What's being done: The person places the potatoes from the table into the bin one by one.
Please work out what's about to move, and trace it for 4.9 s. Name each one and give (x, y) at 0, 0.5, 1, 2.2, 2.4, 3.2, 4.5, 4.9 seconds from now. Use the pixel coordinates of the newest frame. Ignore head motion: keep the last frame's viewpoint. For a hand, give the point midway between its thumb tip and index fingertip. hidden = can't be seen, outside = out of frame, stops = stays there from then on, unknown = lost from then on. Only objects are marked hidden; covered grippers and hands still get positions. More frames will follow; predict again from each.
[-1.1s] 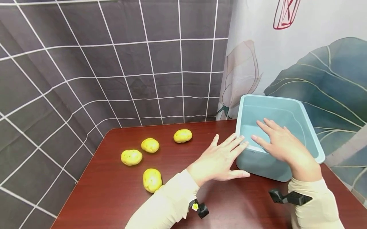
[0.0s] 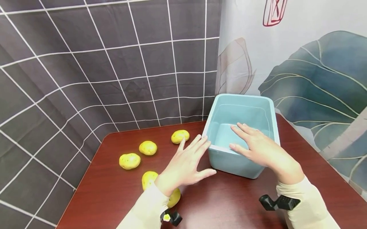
light blue plastic bin: (241, 134) (227, 136) (224, 137) (207, 139) (203, 140) (191, 145) (205, 148) (206, 149)
left hand: (216, 157) (207, 168) (198, 155) (185, 152) (182, 153) (169, 160) unknown
right hand: (234, 137) (237, 135) (249, 121) (233, 119) (229, 120) (217, 124) (224, 127) (226, 123)

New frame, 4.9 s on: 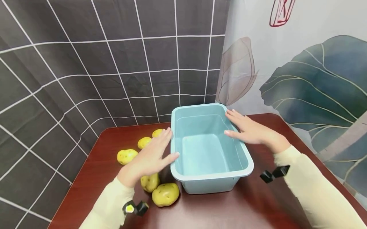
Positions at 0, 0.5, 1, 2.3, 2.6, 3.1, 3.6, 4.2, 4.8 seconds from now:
light blue plastic bin: (209, 148) (210, 149) (212, 155) (218, 164) stops
left hand: (177, 143) (179, 136) (180, 143) (182, 152) (182, 152) (182, 150) (182, 151) (155, 168) (171, 194)

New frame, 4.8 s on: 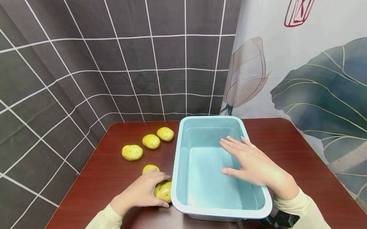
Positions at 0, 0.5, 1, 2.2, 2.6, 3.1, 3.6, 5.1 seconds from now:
large yellow potato: (164, 191) (160, 182) (155, 176) (158, 165) (158, 166) (159, 156) (173, 147) (214, 139)
left hand: (172, 193) (164, 183) (158, 177) (161, 166) (161, 167) (162, 158) (176, 148) (216, 141)

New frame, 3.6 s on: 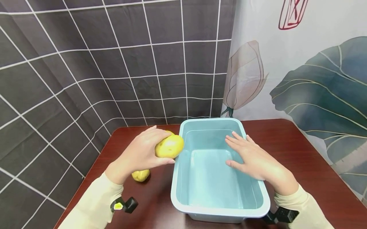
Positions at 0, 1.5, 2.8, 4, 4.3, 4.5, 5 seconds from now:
large yellow potato: (170, 147) (211, 140) (208, 154) (207, 173) stops
left hand: (175, 150) (215, 142) (211, 155) (218, 148) (210, 144) (201, 147) (188, 150)

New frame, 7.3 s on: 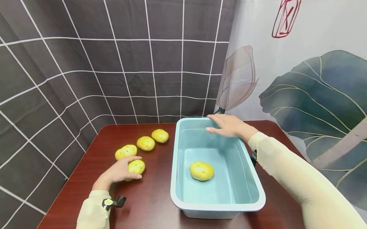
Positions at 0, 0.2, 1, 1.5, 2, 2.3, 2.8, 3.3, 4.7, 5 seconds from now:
yellow potato: (135, 167) (138, 166) (141, 163) (142, 162) (143, 162) (142, 162) (142, 160) (145, 156) (179, 141) (191, 142)
left hand: (143, 168) (146, 167) (149, 162) (151, 161) (151, 160) (150, 160) (150, 158) (153, 154) (187, 141) (199, 142)

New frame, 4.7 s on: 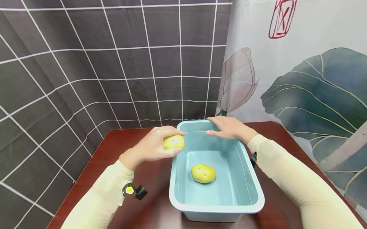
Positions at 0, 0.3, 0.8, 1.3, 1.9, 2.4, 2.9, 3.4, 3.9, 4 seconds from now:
yellow potato: (174, 143) (185, 144) (191, 148) (199, 150) (213, 154) (220, 162) (218, 166) stops
left hand: (184, 143) (196, 144) (201, 150) (209, 153) (222, 157) (229, 166) (227, 171) stops

